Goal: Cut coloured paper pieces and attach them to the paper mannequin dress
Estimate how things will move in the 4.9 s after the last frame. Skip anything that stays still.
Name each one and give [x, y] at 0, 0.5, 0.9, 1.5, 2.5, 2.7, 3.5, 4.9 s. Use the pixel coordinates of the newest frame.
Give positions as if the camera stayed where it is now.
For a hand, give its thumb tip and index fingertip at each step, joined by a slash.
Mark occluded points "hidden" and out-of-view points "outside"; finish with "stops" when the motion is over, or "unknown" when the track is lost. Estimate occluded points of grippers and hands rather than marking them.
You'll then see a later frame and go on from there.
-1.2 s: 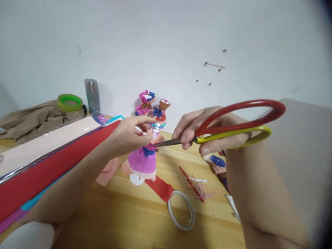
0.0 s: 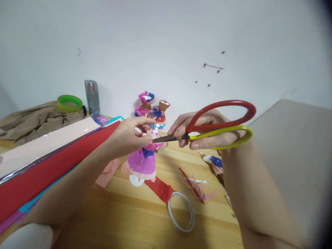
scissors with red and yellow handles: [194, 133] [195, 134] [214, 137] [218, 174] [205, 199] [197, 177] [197, 184] [190, 136]
left hand: [152, 136]/[158, 124] [153, 135]/[156, 124] [153, 135]/[156, 127] [141, 124]/[148, 119] [183, 201]/[182, 201] unknown
right hand: [191, 148]/[179, 139] [192, 150]/[177, 140] [216, 154]/[195, 135] [216, 186]/[206, 155] [193, 209]/[181, 176] [180, 184]/[182, 180] [178, 194]/[182, 189] [180, 140]/[173, 133]

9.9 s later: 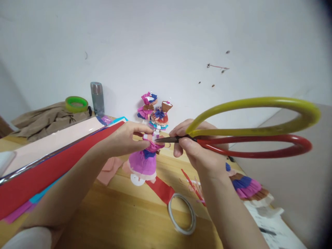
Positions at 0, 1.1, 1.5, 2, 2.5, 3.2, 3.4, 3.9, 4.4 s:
scissors with red and yellow handles: [196, 136] [188, 134] [180, 131] [196, 141] [193, 140] [224, 136] [209, 134] [185, 145] [177, 159]
left hand: [151, 144]/[157, 139] [150, 144]/[154, 145] [151, 146]/[155, 147] [154, 144]/[157, 145] [156, 150]/[158, 143] [155, 150]/[158, 140] [156, 146]/[160, 136] [157, 144]/[160, 141] [159, 146]/[157, 147]
right hand: [178, 139]/[178, 134] [172, 138]/[171, 133] [170, 137]/[167, 131] [182, 146]/[180, 137] [180, 145]/[176, 137] [210, 138]/[202, 133] [202, 131]/[205, 136] [163, 146]/[175, 150] [165, 149]/[163, 152]

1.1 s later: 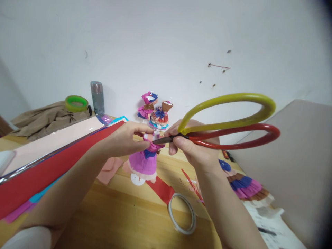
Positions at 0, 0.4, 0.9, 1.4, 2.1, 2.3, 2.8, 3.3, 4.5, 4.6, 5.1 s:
scissors with red and yellow handles: [189, 134] [181, 131] [197, 141] [194, 140] [226, 136] [211, 134] [185, 145] [178, 159] [202, 148] [203, 144] [190, 136]
left hand: [150, 144]/[155, 145] [152, 146]/[156, 147] [154, 144]/[157, 145] [156, 149]/[159, 143] [156, 149]/[159, 140] [156, 146]/[160, 136] [158, 144]/[161, 141] [159, 146]/[158, 146] [162, 147]/[166, 124] [161, 149]/[167, 124] [149, 130]/[163, 126]
right hand: [173, 138]/[172, 133] [170, 137]/[168, 131] [183, 146]/[181, 137] [181, 145]/[177, 137] [211, 138]/[203, 133] [203, 131]/[206, 136] [163, 146]/[176, 150] [166, 149]/[163, 152] [177, 138]/[178, 134] [180, 135]/[180, 131] unknown

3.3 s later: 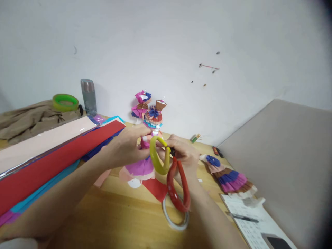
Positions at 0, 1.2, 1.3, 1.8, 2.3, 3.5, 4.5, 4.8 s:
scissors with red and yellow handles: [171, 158] [193, 146] [194, 142] [182, 135] [169, 128] [182, 130] [218, 140] [207, 142]
left hand: [153, 145]/[151, 146] [155, 146]/[159, 123] [154, 148]/[160, 124] [142, 130]/[156, 125] [148, 129]/[156, 133] [151, 134]/[153, 134] [140, 137]/[153, 143] [141, 138]/[153, 143]
right hand: [159, 149]/[156, 151] [170, 137]/[171, 133] [172, 134]/[173, 130] unknown

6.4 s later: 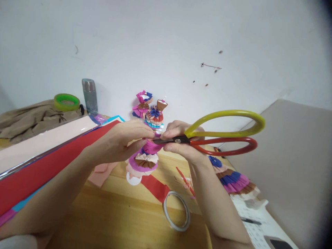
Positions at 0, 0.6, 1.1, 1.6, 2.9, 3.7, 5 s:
scissors with red and yellow handles: [191, 139] [196, 135] [198, 132] [197, 135] [204, 139] [195, 138] [194, 139]
right hand: [161, 147]/[162, 136] [171, 144]/[171, 134] [172, 142]/[171, 132] [166, 143]/[169, 134] [168, 144]/[172, 136] [164, 144]/[166, 134] [168, 153]/[166, 139]

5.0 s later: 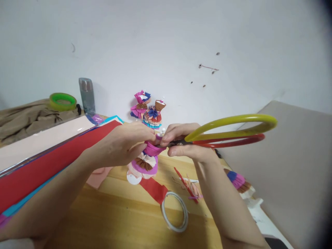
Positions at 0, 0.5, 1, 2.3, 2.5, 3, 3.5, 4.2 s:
scissors with red and yellow handles: [193, 140] [193, 137] [221, 142] [197, 156] [195, 158] [204, 145] [195, 138] [187, 134]
mini mannequin in magenta and pink paper dress: [147, 157] [147, 157] [148, 157] [151, 150] [151, 150] [147, 155] stops
left hand: [145, 141]/[154, 148] [149, 141]/[150, 149] [150, 140]/[149, 147] [170, 172]/[160, 189] [169, 178]/[158, 197] [147, 123]/[147, 122] [147, 125]/[153, 131] [149, 129]/[154, 142]
right hand: [167, 154]/[165, 140] [169, 152]/[166, 137] [198, 148]/[192, 134] [210, 156]/[192, 154] [205, 157]/[192, 159] [201, 147]/[200, 142] [189, 139]/[188, 136] [182, 136]/[186, 136]

